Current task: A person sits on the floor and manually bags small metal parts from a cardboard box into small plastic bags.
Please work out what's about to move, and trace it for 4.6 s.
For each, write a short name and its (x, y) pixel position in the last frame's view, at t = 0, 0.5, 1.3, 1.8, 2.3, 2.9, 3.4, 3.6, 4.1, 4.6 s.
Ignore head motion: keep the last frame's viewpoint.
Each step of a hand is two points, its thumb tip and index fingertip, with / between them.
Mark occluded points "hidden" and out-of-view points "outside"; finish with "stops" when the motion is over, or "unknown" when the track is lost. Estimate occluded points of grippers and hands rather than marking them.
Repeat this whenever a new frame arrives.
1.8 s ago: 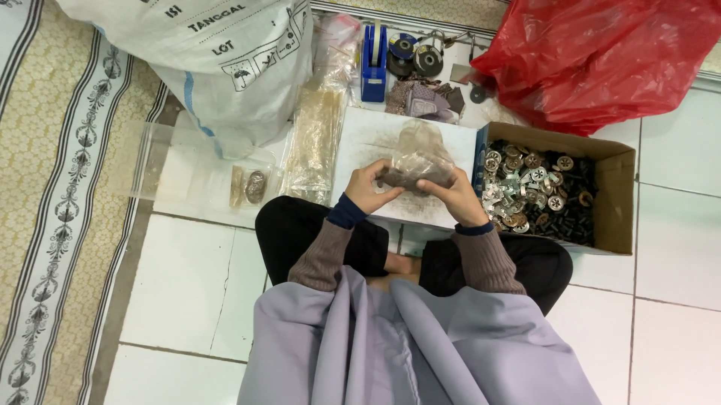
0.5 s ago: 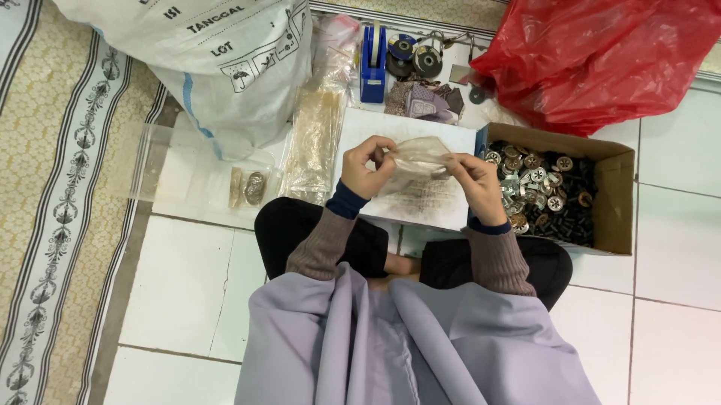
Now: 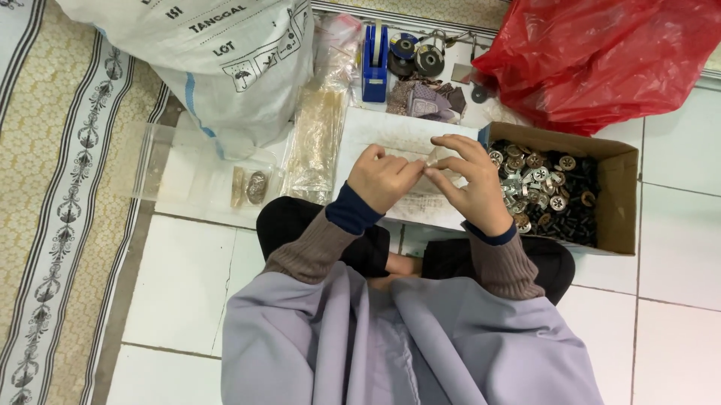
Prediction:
small clear plastic bag of metal parts: (426, 169) (438, 171) (427, 172) (417, 174) (414, 175) (412, 198) (414, 200) (411, 200) (424, 187) (418, 164)
left hand: (421, 160)/(422, 161) (415, 162)/(418, 161) (409, 179)/(408, 158) (399, 164)/(398, 156) (426, 182)/(428, 138) (435, 181)/(438, 160) (437, 182)/(438, 175) (444, 181)/(440, 168) (397, 176)/(398, 167) (393, 148)/(396, 149)
right hand: (426, 168)/(432, 171) (469, 214)/(460, 128) (449, 170)/(436, 172) (446, 167)/(444, 161) (436, 174)/(440, 149) (435, 187)/(459, 151) (442, 190)/(467, 150) (436, 191)/(436, 184) (450, 184)/(450, 178) (459, 163)/(453, 167)

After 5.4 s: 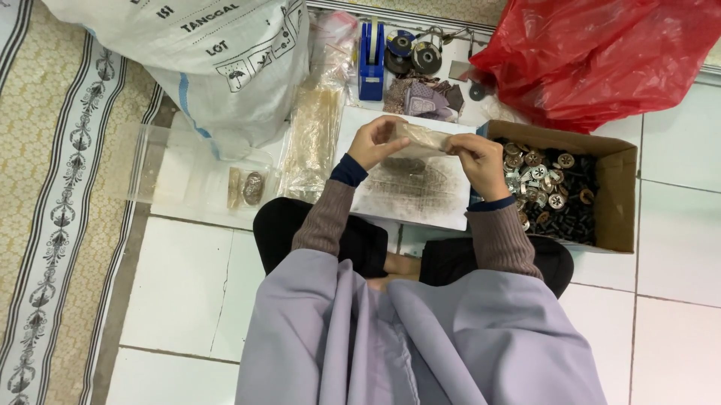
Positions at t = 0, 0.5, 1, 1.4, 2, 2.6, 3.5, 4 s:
small clear plastic bag of metal parts: (415, 147) (413, 147) (412, 146) (410, 147) (417, 162) (402, 172) (417, 168) (409, 172)
left hand: (409, 142)/(405, 123) (401, 132)/(405, 124) (399, 127)/(405, 129) (393, 133)/(398, 110) (408, 151)/(410, 141) (404, 142)/(404, 117) (396, 195)/(390, 166) (392, 190)/(392, 162)
right hand: (456, 141)/(447, 142) (443, 144)/(461, 110) (440, 135)/(443, 130) (442, 133)/(441, 137) (439, 159)/(451, 144) (427, 160)/(425, 159) (394, 187)/(388, 165) (420, 169)/(423, 146)

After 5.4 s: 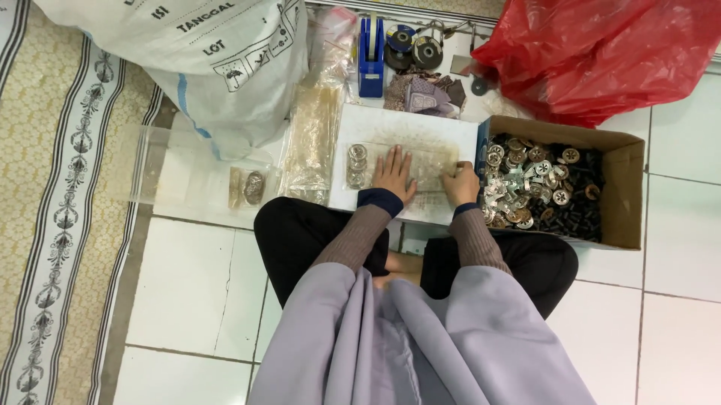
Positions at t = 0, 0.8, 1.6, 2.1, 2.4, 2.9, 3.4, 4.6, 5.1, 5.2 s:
small clear plastic bag of metal parts: (403, 166) (389, 165) (390, 165) (373, 162) (372, 162) (375, 163) (415, 181) (404, 172) (404, 177) (404, 180)
left hand: (415, 178)/(410, 151) (431, 173)/(443, 161) (429, 168)/(428, 153) (412, 153)/(411, 141) (404, 153)/(400, 143) (408, 155)/(425, 132) (418, 167)/(418, 160) (392, 143)/(392, 134) (389, 150)/(392, 142) (390, 160)/(393, 148)
right hand: (444, 176)/(459, 165) (434, 188)/(433, 170) (434, 178)/(446, 168) (418, 185)/(418, 160) (409, 185)/(417, 167) (415, 186)/(421, 176) (444, 155)/(441, 150) (425, 145)/(425, 140) (428, 154)/(426, 145) (433, 155)/(430, 149)

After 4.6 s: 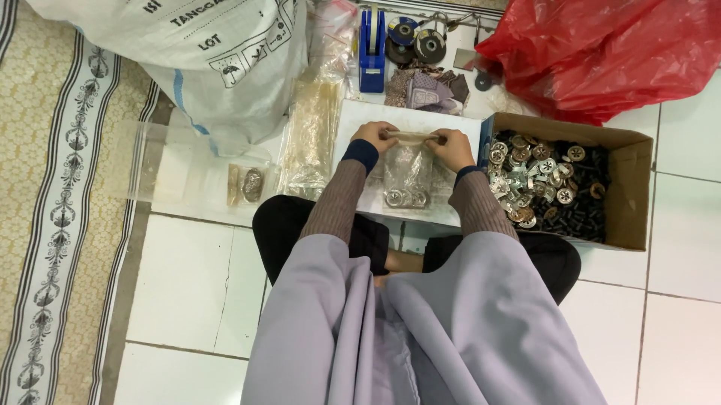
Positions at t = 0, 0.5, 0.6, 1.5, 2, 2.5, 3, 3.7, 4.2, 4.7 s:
small clear plastic bag of metal parts: (408, 171) (408, 177) (408, 179) (409, 180) (411, 189) (411, 189) (408, 190) stops
left hand: (396, 141)/(395, 132) (392, 148)/(395, 140) (393, 158)/(396, 147) (389, 157)/(392, 143) (392, 176)/(392, 175) (388, 175)/(392, 171) (391, 176)/(392, 174) (391, 176)/(390, 166) (388, 171)/(393, 162) (388, 168)/(391, 170)
right hand: (430, 144)/(430, 139) (432, 154)/(430, 144) (438, 154)/(434, 148) (428, 165)/(432, 154) (434, 169)/(434, 169) (441, 169)/(435, 169) (419, 175)/(417, 174) (422, 177)/(420, 158) (424, 166)/(422, 163) (426, 171)/(424, 170)

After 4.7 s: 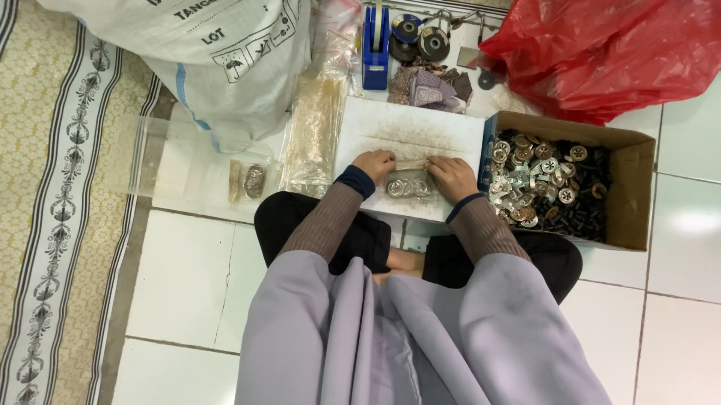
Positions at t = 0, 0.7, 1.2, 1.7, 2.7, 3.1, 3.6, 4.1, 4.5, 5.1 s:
small clear plastic bag of metal parts: (409, 180) (409, 172) (392, 160) (378, 164) (359, 145) (361, 144) (369, 152) stops
left hand: (390, 163)/(393, 165) (402, 170)/(399, 160) (391, 157)/(390, 148) (369, 156)/(368, 150) (346, 146)/(346, 139) (347, 144)/(347, 139) (356, 150)/(357, 144) stops
right hand: (428, 165)/(427, 165) (423, 166)/(425, 159) (408, 152)/(402, 148) (381, 66)/(382, 65) (376, 56)/(380, 59) (382, 49)/(382, 58) (377, 59)/(381, 65) (371, 79)/(378, 84) (373, 93)/(381, 94) (367, 93)/(382, 94)

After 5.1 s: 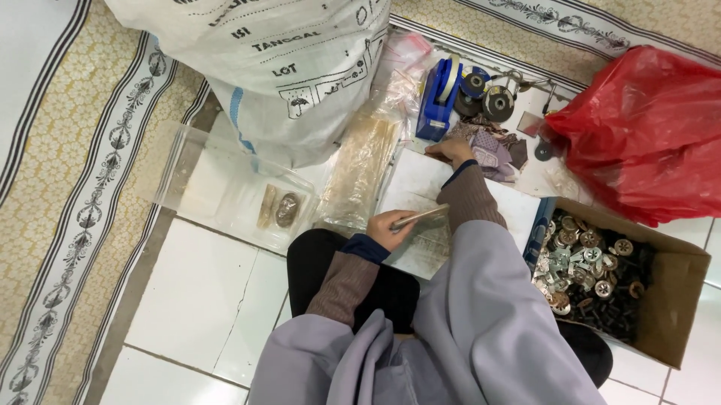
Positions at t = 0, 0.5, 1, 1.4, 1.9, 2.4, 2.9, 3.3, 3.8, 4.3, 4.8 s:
small clear plastic bag of metal parts: (425, 227) (422, 226) (422, 222) (400, 201) (453, 263) (473, 291) (475, 292) (475, 292) (477, 293) stops
left hand: (412, 220)/(414, 215) (412, 220)/(414, 216) (411, 220)/(412, 215) (398, 202)/(395, 197) (448, 265)/(443, 256) (467, 294)/(463, 284) (466, 299)/(467, 285) (466, 300)/(468, 286) (467, 304)/(469, 290) (469, 306)/(472, 292) (476, 301)/(472, 302)
right hand: (420, 148)/(433, 150) (430, 149)/(439, 149) (432, 152)/(443, 149) (464, 172)/(467, 170) (452, 292)/(446, 285) (477, 308)/(474, 310) (475, 306)/(471, 308) (474, 307)/(471, 307) (475, 307)/(473, 311) (478, 301)/(477, 317) (473, 300)/(480, 330)

